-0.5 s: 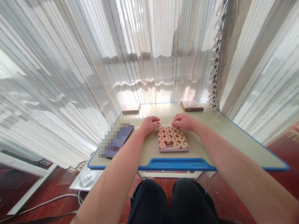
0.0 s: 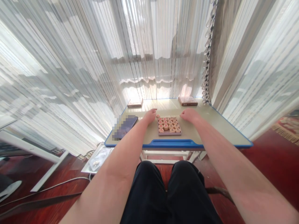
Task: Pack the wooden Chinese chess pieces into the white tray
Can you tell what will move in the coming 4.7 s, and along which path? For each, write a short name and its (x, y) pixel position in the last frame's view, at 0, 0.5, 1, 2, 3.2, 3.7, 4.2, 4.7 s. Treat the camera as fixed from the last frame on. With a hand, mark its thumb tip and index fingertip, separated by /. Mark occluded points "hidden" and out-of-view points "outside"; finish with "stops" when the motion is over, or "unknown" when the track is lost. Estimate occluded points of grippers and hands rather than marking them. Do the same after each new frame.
round wooden chess piece with red character: (158, 116) (152, 123) hidden hidden (152, 125) (154, 123) (161, 127) (165, 129)
left hand: (154, 115)/(157, 111) (152, 126)/(154, 123) (154, 127)/(155, 124) (155, 127)/(155, 124) (154, 127)/(153, 124) (158, 125)/(157, 122) (164, 131)/(164, 124) (165, 133)/(167, 126)
right hand: (182, 116)/(182, 119) (185, 127)/(184, 124) (164, 133)/(165, 129) (165, 130)/(166, 128) (180, 129)/(181, 120) (177, 131)/(175, 123) (169, 131)/(167, 126) (168, 132)/(167, 127)

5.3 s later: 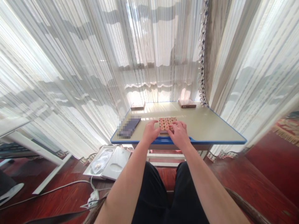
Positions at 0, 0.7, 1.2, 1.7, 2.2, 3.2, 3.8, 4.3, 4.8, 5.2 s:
left hand: (159, 128)/(158, 121) (157, 127)/(158, 122) (158, 127)/(158, 123) (158, 128)/(158, 123) (160, 129)/(161, 123) (160, 130)/(161, 124) (161, 129)/(161, 122) (170, 130)/(170, 126) (166, 125)/(167, 124) (168, 134)/(161, 120)
right hand: (168, 129)/(169, 126) (168, 129)/(167, 128) (168, 132)/(166, 130) (174, 131)/(170, 127) (173, 128)/(174, 122) (167, 130)/(170, 125) (167, 129)/(171, 124) (171, 128)/(173, 124) (173, 127)/(174, 123) (174, 127)/(178, 121)

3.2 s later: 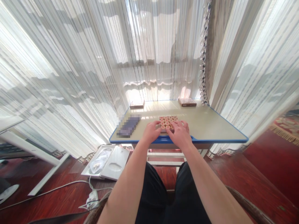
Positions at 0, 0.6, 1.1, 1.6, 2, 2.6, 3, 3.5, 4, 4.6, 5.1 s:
left hand: (160, 128)/(161, 122) (162, 128)/(162, 120) (171, 128)/(170, 124) (167, 124)/(168, 123) (169, 133)/(161, 119) unknown
right hand: (168, 129)/(170, 124) (168, 128)/(172, 122) (172, 126)/(174, 122) (174, 126)/(175, 122) (174, 126)/(179, 119) (175, 126)/(178, 120) (181, 117)/(176, 116) (176, 106)/(172, 110) (176, 106)/(173, 110) (181, 108)/(183, 105) (176, 109)/(176, 109)

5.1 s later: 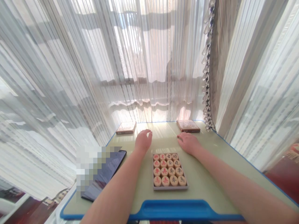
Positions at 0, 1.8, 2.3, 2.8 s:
printed chess box lid: (126, 128) (151, 132) (162, 160) (169, 166)
left hand: (150, 132)/(151, 131) (141, 141)/(137, 132) (153, 171)/(150, 162) (163, 182)/(158, 164)

